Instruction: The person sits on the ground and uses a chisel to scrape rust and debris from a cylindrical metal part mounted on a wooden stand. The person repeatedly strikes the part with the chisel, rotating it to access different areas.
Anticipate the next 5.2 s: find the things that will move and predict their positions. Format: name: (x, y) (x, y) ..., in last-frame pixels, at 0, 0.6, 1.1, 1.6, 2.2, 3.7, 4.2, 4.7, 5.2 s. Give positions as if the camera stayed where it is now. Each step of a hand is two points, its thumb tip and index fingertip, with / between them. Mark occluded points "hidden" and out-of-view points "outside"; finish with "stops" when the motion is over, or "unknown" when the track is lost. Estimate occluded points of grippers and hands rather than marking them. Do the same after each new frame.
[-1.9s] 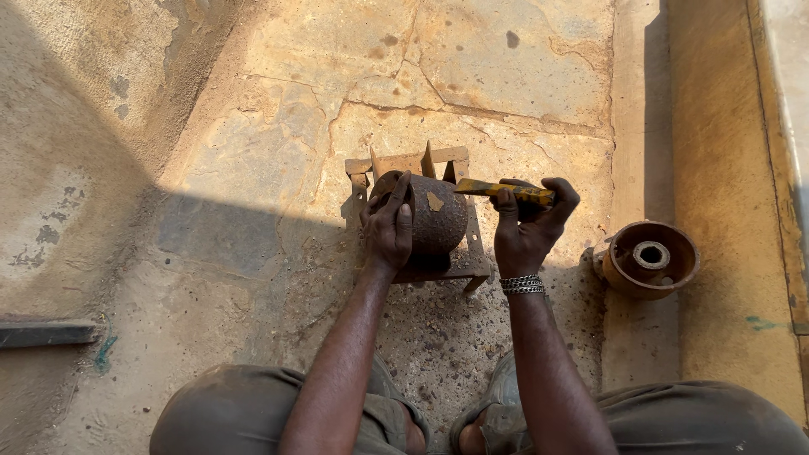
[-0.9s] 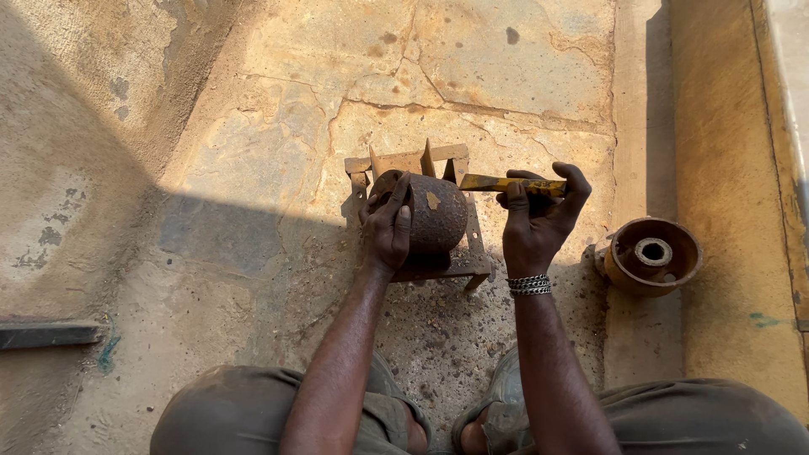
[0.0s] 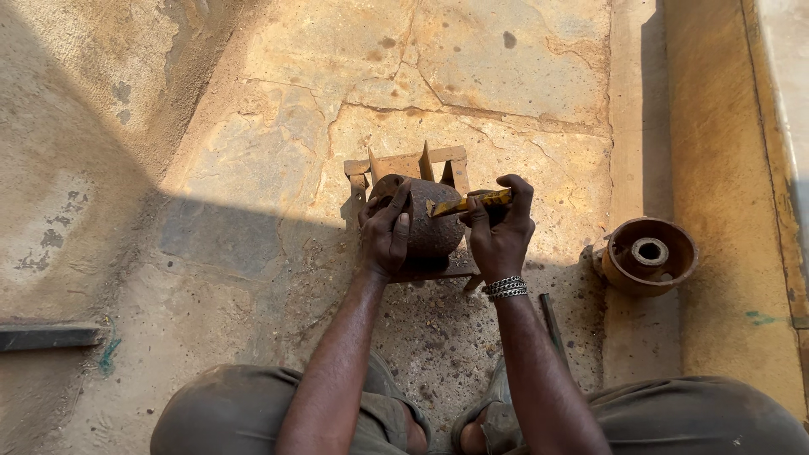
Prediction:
yellow flat chisel: (473, 202) (508, 191) (469, 205) (474, 202) (496, 207) (500, 206) (500, 207) (488, 213) (483, 216)
left hand: (405, 211)/(406, 178) (406, 213)/(406, 181) (407, 213)/(406, 181) (404, 212)/(405, 181) (405, 213)/(404, 179) (419, 200)/(387, 161) stops
right hand: (482, 192)/(511, 173) (502, 189)/(537, 179) (477, 196)/(507, 180) (469, 200)/(496, 181) (495, 201)/(542, 187) (499, 200)/(501, 199) (496, 199)/(495, 202) (486, 203)/(486, 209) (483, 207)/(483, 211)

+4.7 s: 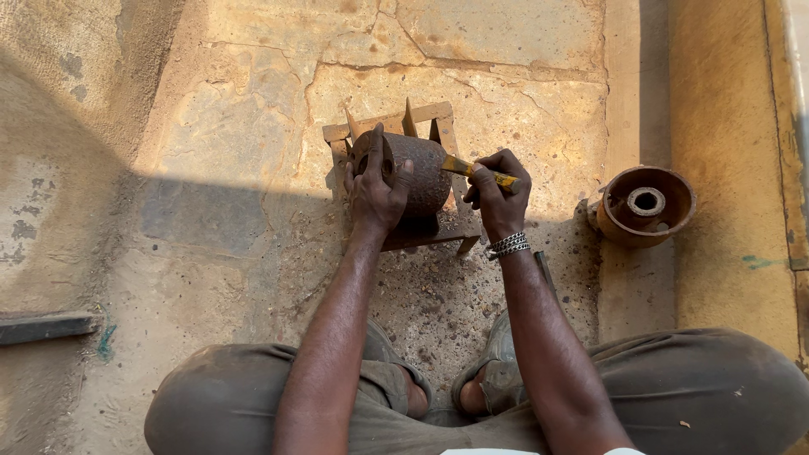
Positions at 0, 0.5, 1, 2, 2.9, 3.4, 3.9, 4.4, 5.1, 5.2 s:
yellow flat chisel: (480, 173) (476, 177) (492, 164) (483, 177) (489, 163) (487, 172) (482, 177) (477, 172) (496, 166) (507, 161)
right hand: (477, 163)/(478, 169) (475, 167)/(476, 172) (494, 158)/(494, 161) (473, 165)/(471, 172) (490, 156)/(488, 158) (481, 159)/(480, 165) (475, 165)/(473, 171) (469, 169)/(475, 167) (491, 162)/(535, 150) (502, 160)/(547, 151)

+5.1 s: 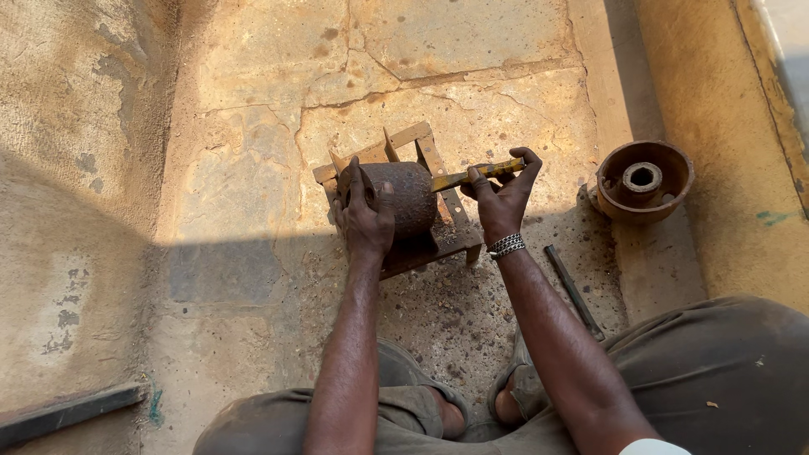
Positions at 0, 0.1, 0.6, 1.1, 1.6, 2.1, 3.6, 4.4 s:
yellow flat chisel: (478, 173) (487, 167) (468, 177) (473, 168) (462, 185) (475, 174) (472, 181) (468, 190)
right hand: (472, 171)/(512, 151) (482, 167)/(524, 150) (463, 170)/(503, 152) (461, 168)/(482, 160) (448, 180)/(462, 173) (461, 174)/(474, 167) (463, 179)/(475, 176) (454, 187)/(462, 186)

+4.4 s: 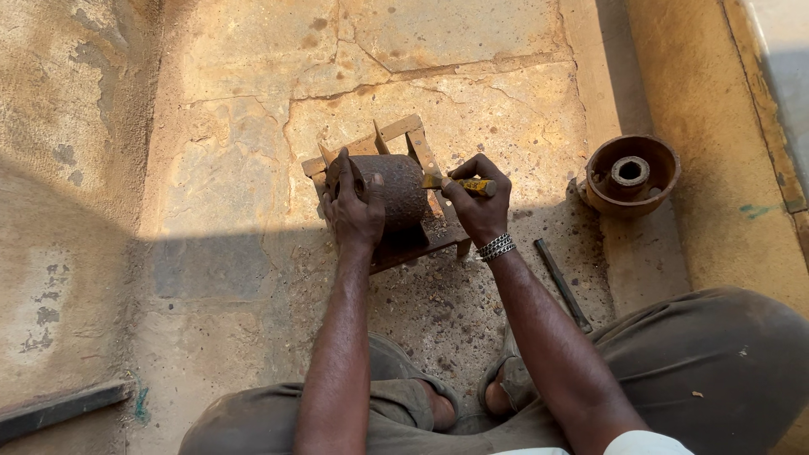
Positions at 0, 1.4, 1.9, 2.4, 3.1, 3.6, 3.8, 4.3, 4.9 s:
yellow flat chisel: (459, 185) (455, 180) (463, 166) (465, 182) (424, 185) (456, 178) (432, 184) (439, 185) (458, 184)
left hand: (378, 174)/(337, 149) (372, 176)/(333, 150) (373, 177)/(334, 150) (369, 179)/(332, 151) (362, 192)/(344, 158) (369, 199)/(353, 164) (371, 200)/(358, 165) (363, 190)/(355, 159) (355, 176)/(339, 157)
right hand: (445, 182)/(453, 181) (450, 175)/(467, 162) (468, 157)/(502, 144) (471, 171)/(502, 163) (432, 181)/(462, 164) (458, 170)/(488, 166) (441, 175)/(469, 165) (448, 180)/(479, 164) (463, 177)/(493, 174)

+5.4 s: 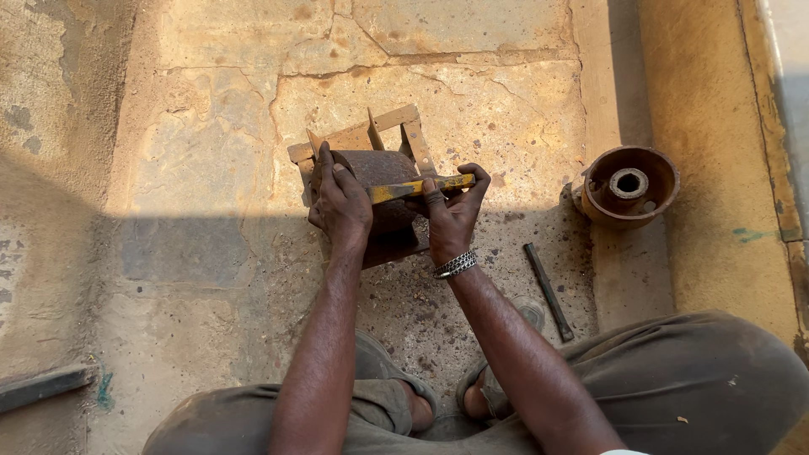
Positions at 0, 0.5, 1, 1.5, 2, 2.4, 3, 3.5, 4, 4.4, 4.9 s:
yellow flat chisel: (422, 187) (450, 182) (457, 189) (429, 193) (446, 190) (446, 190) (448, 179) (448, 199) (450, 197) (437, 205) (447, 202)
right hand: (437, 181)/(468, 165) (455, 177)/(483, 174) (458, 180)/(487, 180) (442, 189)/(471, 178) (452, 188)/(484, 179) (448, 190)/(479, 182) (460, 172)/(468, 162) (440, 193)/(444, 183) (435, 189)/(438, 184) (424, 195)/(427, 192) (434, 191)/(438, 186)

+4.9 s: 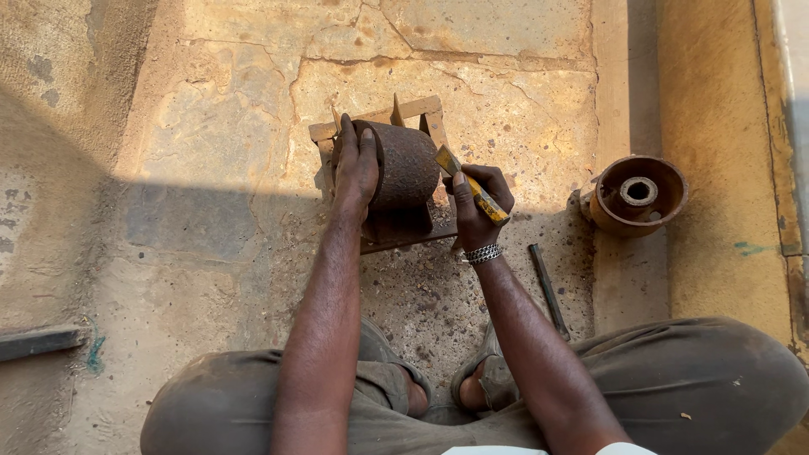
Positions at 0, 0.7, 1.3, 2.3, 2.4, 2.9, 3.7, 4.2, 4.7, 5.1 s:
yellow flat chisel: (473, 186) (466, 187) (473, 183) (479, 177) (470, 183) (472, 185) (471, 186) (460, 187) (455, 183) (465, 177)
right hand: (462, 174)/(465, 170) (451, 177)/(453, 174) (455, 172)/(457, 171) (472, 167)/(476, 164) (456, 172)/(459, 172) (463, 174)/(467, 172) (472, 177)/(467, 169) (457, 176)/(451, 171) (452, 175)/(448, 168) (462, 171)/(455, 164)

